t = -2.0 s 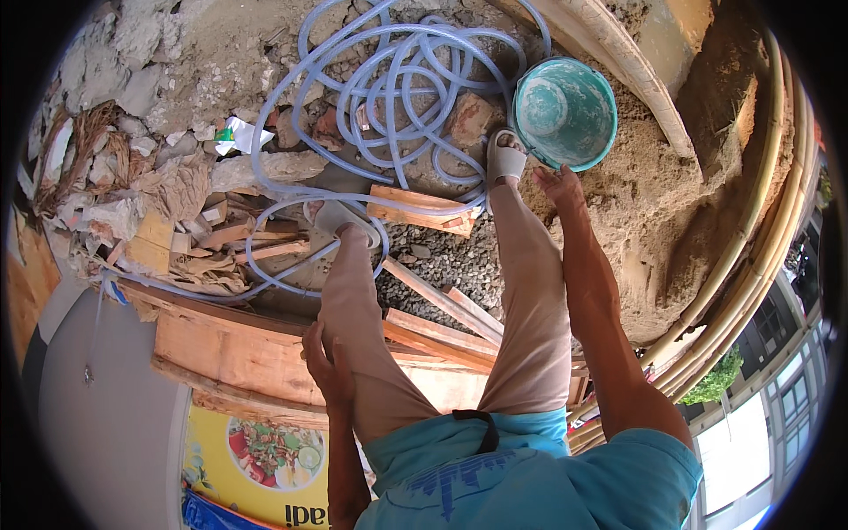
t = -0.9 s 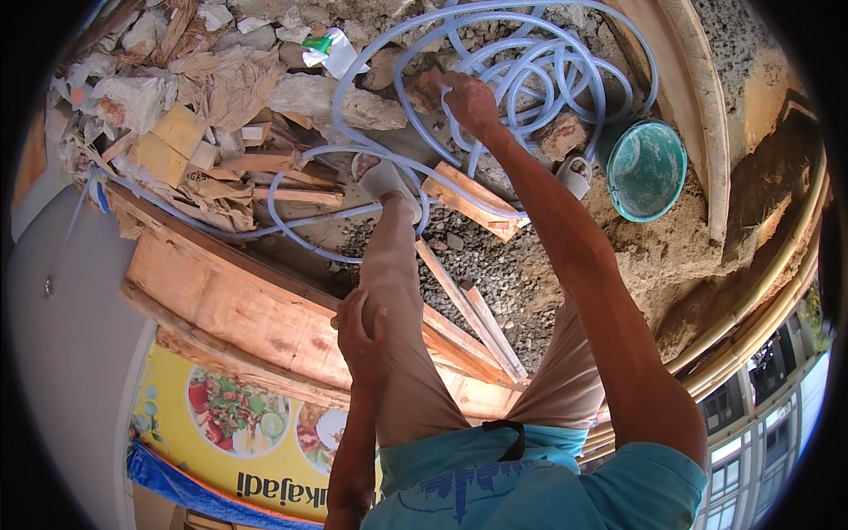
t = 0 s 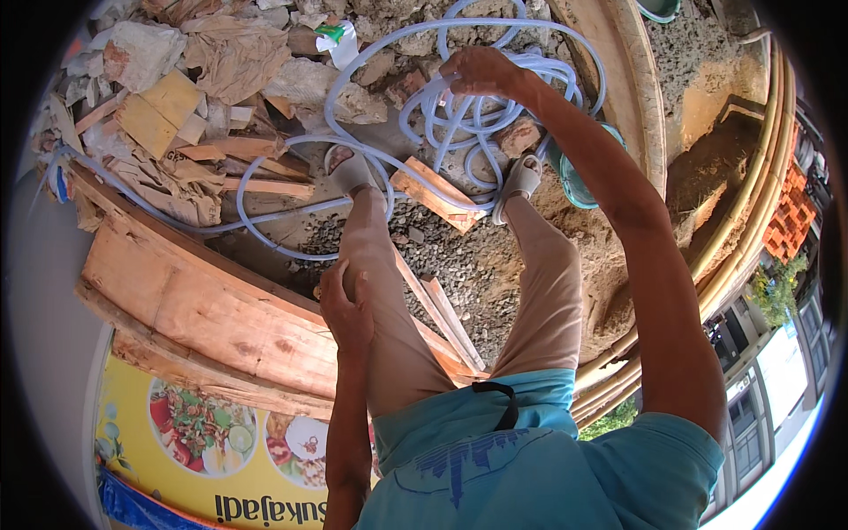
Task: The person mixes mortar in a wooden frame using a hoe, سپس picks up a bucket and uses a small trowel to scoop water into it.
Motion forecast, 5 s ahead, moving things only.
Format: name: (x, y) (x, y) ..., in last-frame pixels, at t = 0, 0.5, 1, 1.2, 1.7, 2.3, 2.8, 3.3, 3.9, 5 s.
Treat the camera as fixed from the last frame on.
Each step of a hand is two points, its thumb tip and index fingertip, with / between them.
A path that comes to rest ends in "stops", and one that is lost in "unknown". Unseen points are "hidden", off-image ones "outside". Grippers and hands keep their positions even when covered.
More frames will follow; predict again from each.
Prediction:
translucent blue water hose: (480, 113) (466, 103) (476, 127) (496, 132) (546, 150) (529, 135) (524, 113) (529, 107) (523, 115) (537, 119)
cement-stained green bucket: (579, 179) (579, 179) (579, 179) (579, 179) (579, 179) (579, 179) (579, 179) (579, 179) (579, 179) (592, 167)
left hand: (364, 275)/(349, 260) (321, 259)/(316, 247) (265, 345)/(267, 340) (262, 379)/(263, 374) (275, 353)/(278, 342) (220, 314)/(223, 300) (273, 270)/(276, 246) (533, 236)/(519, 218) (527, 229)/(521, 226) (520, 234)/(512, 228)
right hand: (465, 83)/(452, 73) (550, 90)/(545, 90) (669, 125)/(653, 116) (697, 241)/(680, 218) (706, 350)/(682, 332) (649, 360)/(636, 348) (615, 278)/(604, 275) (558, 261)/(555, 260) (537, 254)/(527, 248) (563, 190)/(563, 188)

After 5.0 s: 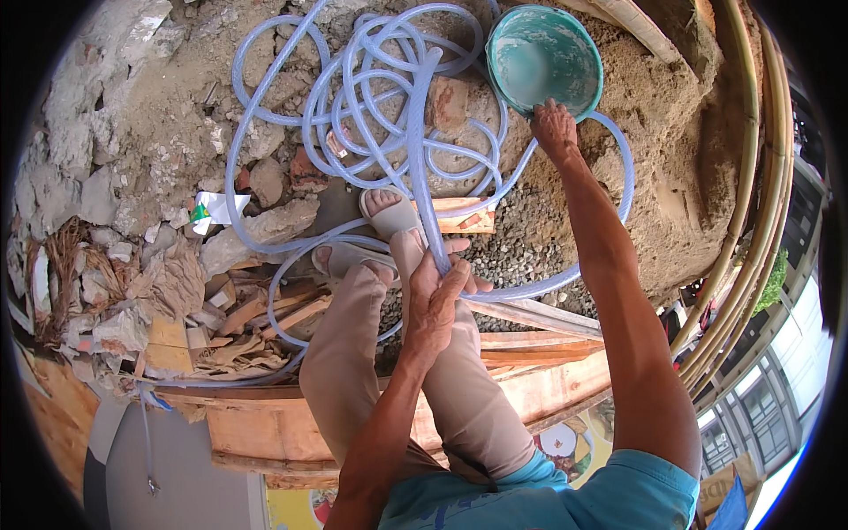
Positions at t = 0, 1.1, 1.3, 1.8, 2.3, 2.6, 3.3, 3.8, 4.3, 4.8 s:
translucent blue water hose: (378, 113) (364, 108) (349, 104) (350, 115) (365, 126) (369, 127) (363, 146) (347, 160) (337, 188) (306, 242)
left hand: (466, 263)/(469, 248) (471, 268)/(474, 252) (521, 299)/(512, 265) (335, 383)/(337, 349) (358, 443)/(360, 437) (386, 447)/(389, 438) (422, 451)/(424, 443) (313, 474)/(312, 465) (257, 513)/(250, 512) outside
right hand: (540, 115)/(540, 112) (509, 127)/(509, 117) (501, 220)/(483, 190) (621, 211)/(611, 177) (626, 171)/(616, 141) (624, 154)/(615, 129) (641, 172)/(632, 154) (665, 213)/(659, 195) (680, 290)/(682, 254) (601, 339)/(603, 317)

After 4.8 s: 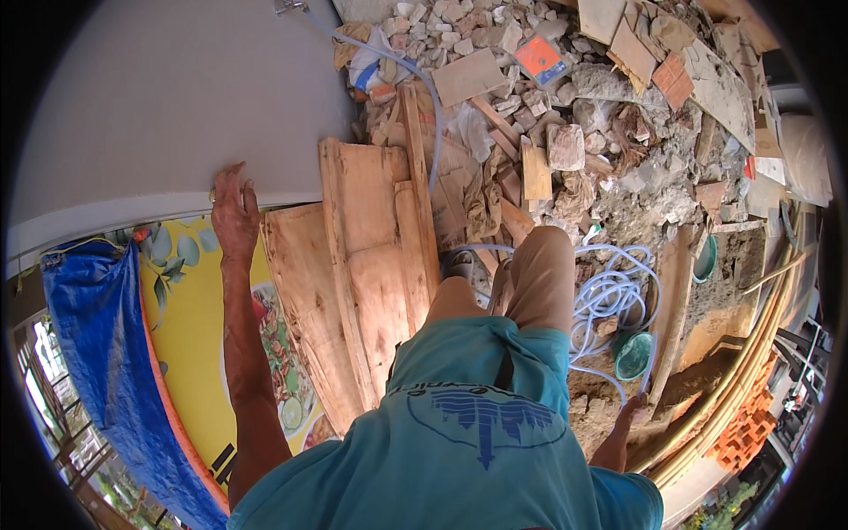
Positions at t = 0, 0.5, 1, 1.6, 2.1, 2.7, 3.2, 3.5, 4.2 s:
translucent blue water hose: (607, 298) (605, 296) (604, 289) (603, 283) (598, 280) (615, 283) stops
metal water tap: (289, 5) (289, 5) (292, 1) (297, 7) (290, 10) (288, 12) (272, 12) (278, 14) outside
left hand: (248, 182)/(245, 163) (271, 126)/(261, 113) (293, 6)/outside outside outside (284, 0)/outside (272, 1)/outside (268, 4)/(260, 1) (292, 106)/(287, 91)
right hand: (639, 396)/(638, 395) (635, 392)/(634, 390) (645, 398)/(643, 397) (645, 392)/(643, 391) (640, 386)/(638, 382) (647, 393)/(640, 393) (643, 411)/(639, 408) stops

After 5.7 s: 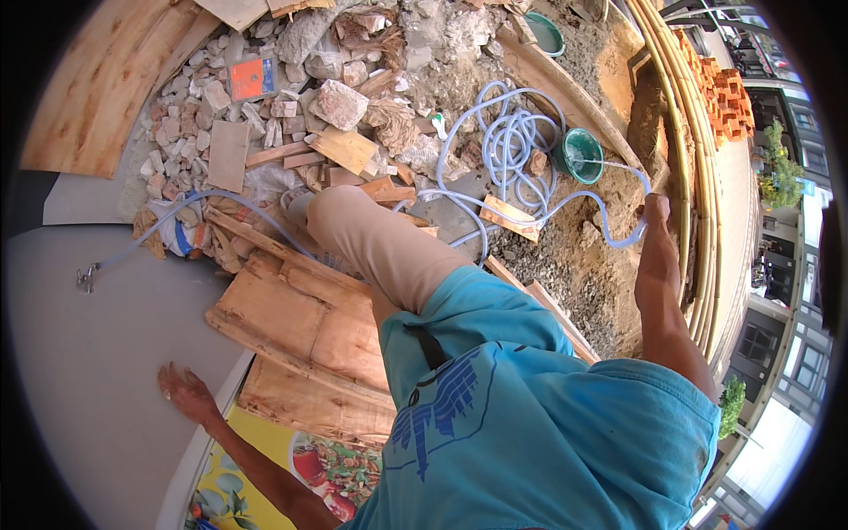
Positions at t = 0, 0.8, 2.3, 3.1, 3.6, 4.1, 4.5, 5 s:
translucent blue water hose: (509, 148) (521, 143) (534, 130) (539, 129) stops
left hand: (182, 368)/(169, 362) (202, 359)/(192, 357) (350, 326)/(347, 325) (356, 311)/(352, 307) (358, 304)/(356, 304) (366, 304)/(356, 298) stops
right hand: (651, 198)/(645, 201) (653, 202)/(648, 206) (643, 174)/(640, 177) (644, 171)/(641, 174) stops

